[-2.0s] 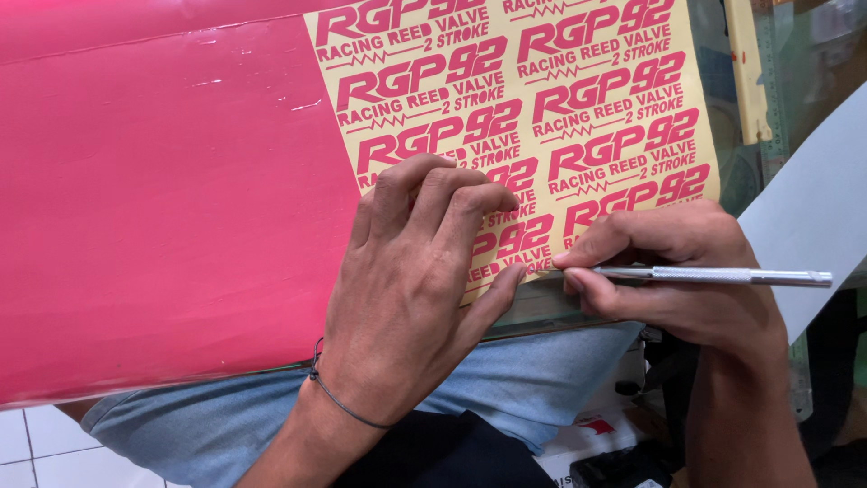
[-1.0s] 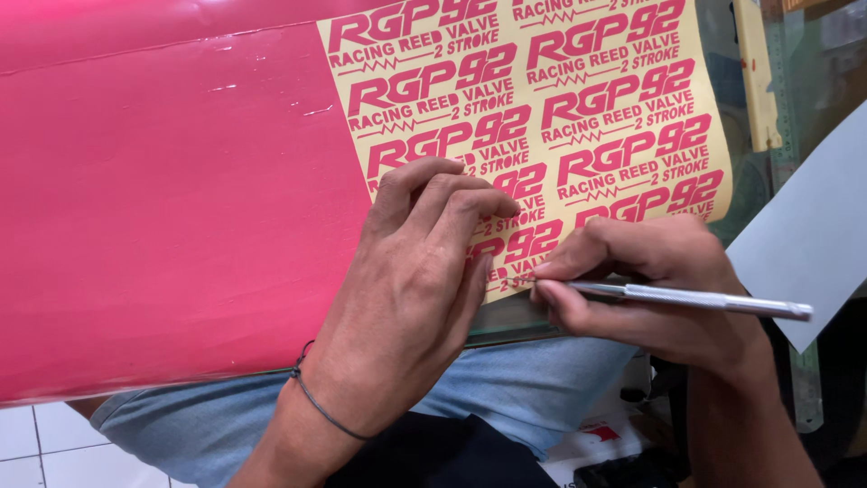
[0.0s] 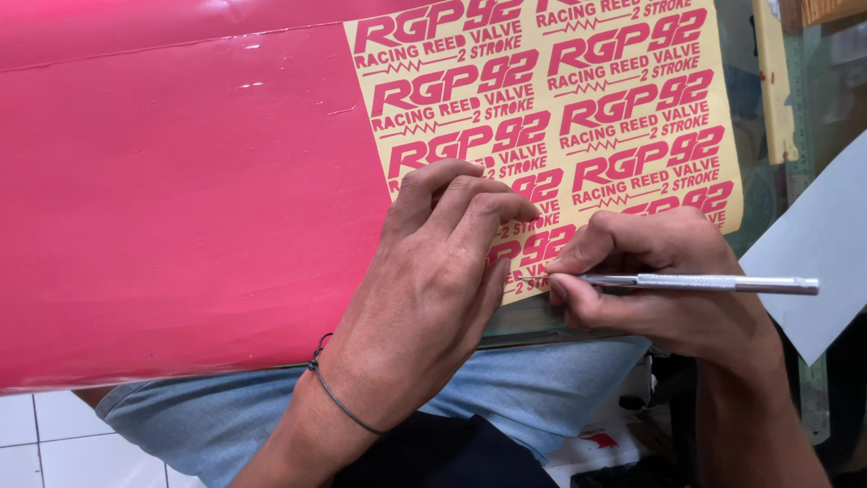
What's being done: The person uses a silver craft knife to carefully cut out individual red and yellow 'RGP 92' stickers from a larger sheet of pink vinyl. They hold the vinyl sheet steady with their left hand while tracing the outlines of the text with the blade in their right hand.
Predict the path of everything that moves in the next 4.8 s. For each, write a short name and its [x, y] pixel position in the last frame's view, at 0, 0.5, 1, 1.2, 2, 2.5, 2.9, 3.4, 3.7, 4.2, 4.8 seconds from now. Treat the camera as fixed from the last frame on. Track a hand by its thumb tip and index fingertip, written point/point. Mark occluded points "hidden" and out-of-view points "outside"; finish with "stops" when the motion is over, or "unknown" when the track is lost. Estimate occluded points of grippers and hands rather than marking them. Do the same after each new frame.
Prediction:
silver craft knife: [677, 282] [677, 281] [678, 288] [678, 292] [680, 291] [679, 294] [686, 301] [704, 254] stops
left hand: [496, 253]/[532, 217] [502, 253]/[532, 217] [500, 253]/[530, 217] [500, 252]/[532, 216] [498, 254]/[532, 217] [511, 263]/[534, 217] [525, 261]/[514, 267] [501, 213]/[515, 217] [525, 212]/[525, 188] [516, 217]/[514, 190] [536, 216]/[510, 188]
right hand: [554, 285]/[559, 277] [550, 289]/[566, 289] [556, 288]/[561, 280] [556, 286]/[567, 280] [555, 288]/[569, 282] [556, 288]/[566, 282] [567, 291]/[566, 274] [583, 229]/[580, 226] stops

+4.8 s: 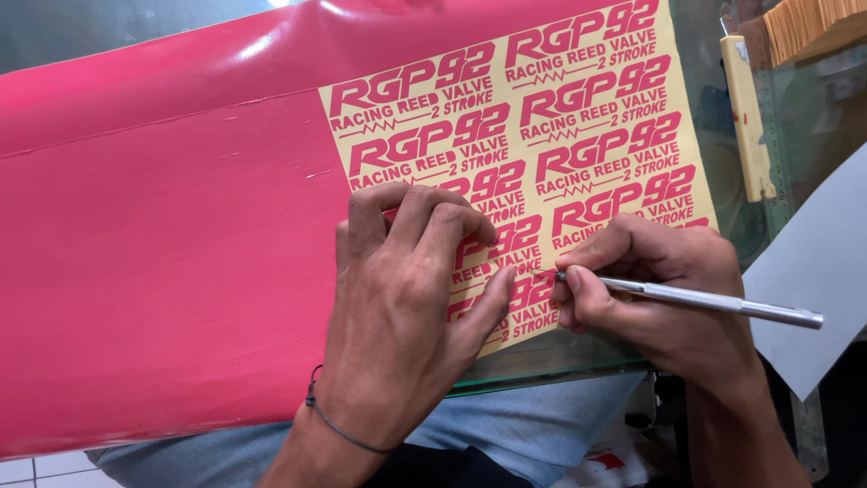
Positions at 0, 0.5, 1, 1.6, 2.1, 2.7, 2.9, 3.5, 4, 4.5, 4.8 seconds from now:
silver craft knife: [683, 297] [684, 300] [631, 330] [624, 311] [624, 308] [633, 315] [632, 317] [624, 306] [621, 311] stops
left hand: [513, 270]/[485, 246] [530, 268]/[505, 234] [477, 238]/[480, 226] [484, 267]/[477, 236] [487, 271]/[480, 234] [482, 271]/[477, 266] [481, 274]/[478, 258] [447, 268]/[462, 266] [439, 277]/[442, 287] [435, 261]/[445, 231] [418, 257]/[430, 245]
right hand: [564, 276]/[565, 276] [567, 280]/[568, 276] [524, 298]/[526, 292] [521, 286]/[525, 288] [522, 287]/[522, 291] [540, 287]/[538, 285] [541, 285]/[532, 280] [538, 273]/[537, 281] [538, 275]/[538, 276] stops

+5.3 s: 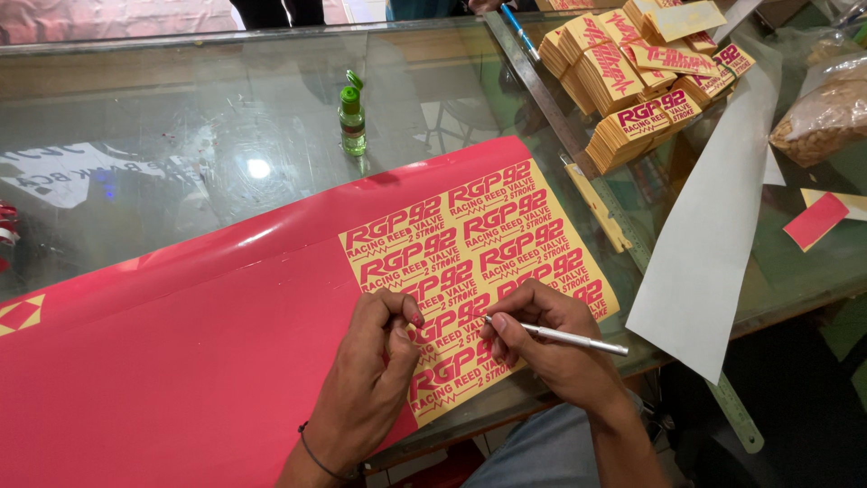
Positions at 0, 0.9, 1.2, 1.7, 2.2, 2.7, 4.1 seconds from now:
silver craft knife: [553, 333] [580, 323] [542, 321] [547, 314] [550, 313] [549, 313] [518, 324]
left hand: [402, 324]/[421, 325] [416, 314]/[416, 323] [429, 305]/[426, 320] [455, 282]/[445, 269] [461, 294]/[445, 267] [458, 288]/[448, 271] [438, 264]/[433, 264]
right hand: [492, 320]/[495, 322] [520, 294]/[520, 300] [485, 304]/[488, 308] [487, 301]/[493, 311] [489, 304]/[492, 306] [487, 305]/[492, 308] [457, 307]/[460, 314]

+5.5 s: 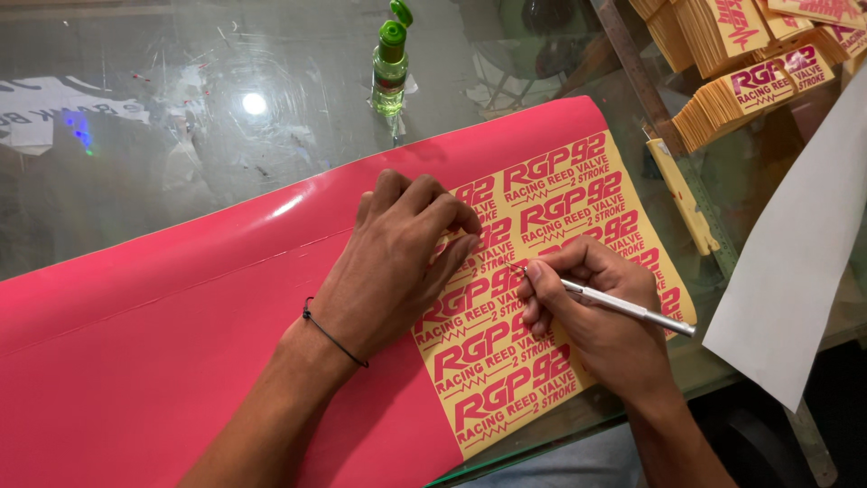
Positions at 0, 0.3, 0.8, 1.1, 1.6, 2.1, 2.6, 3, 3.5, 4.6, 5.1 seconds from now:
silver craft knife: [606, 300] [608, 301] [604, 299] [602, 298] [606, 317] [573, 296] [571, 293] [586, 308] [575, 261] [573, 253] [573, 254]
left hand: [476, 242]/[470, 233] [477, 245]/[470, 234] [497, 260]/[483, 238] [504, 257]/[490, 229] [478, 234]/[468, 222] [467, 233]/[457, 225] [472, 260]/[457, 226] [471, 248]/[450, 255] [443, 222]/[433, 223] [455, 228]/[459, 193] [458, 227]/[459, 193]
right hand: [531, 267]/[535, 277] [533, 269]/[534, 272] [531, 269]/[533, 273] [529, 269]/[532, 274] [529, 273]/[530, 275] [495, 266]/[500, 281] [496, 264]/[500, 281] [504, 270]/[511, 283] [499, 228]/[507, 239] stops

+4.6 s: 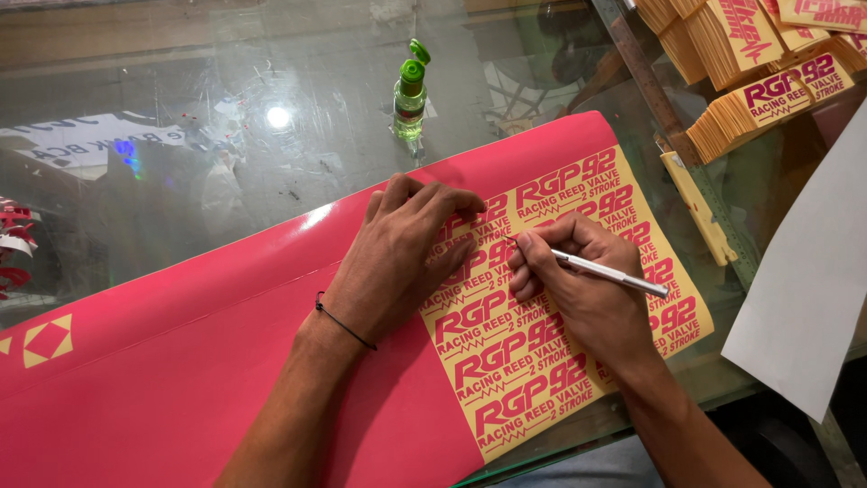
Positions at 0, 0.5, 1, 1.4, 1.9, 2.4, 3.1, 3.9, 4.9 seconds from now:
silver craft knife: [587, 266] [587, 267] [586, 268] [585, 267] [581, 274] [555, 275] [556, 269] [535, 285] [535, 275]
left hand: [473, 243]/[477, 210] [476, 242]/[477, 211] [482, 235]/[476, 212] [497, 233]/[474, 207] [481, 222]/[471, 217] [458, 212]/[451, 214] [469, 236]/[455, 215] [441, 216]/[438, 224] [434, 219]/[432, 224]
right hand: [524, 242]/[518, 248] [521, 242]/[519, 249] [521, 241]/[520, 251] [520, 242]/[520, 251] [515, 247]/[512, 247] [494, 251]/[495, 256] [495, 251]/[495, 257] [466, 268]/[470, 272] [473, 258]/[473, 261]

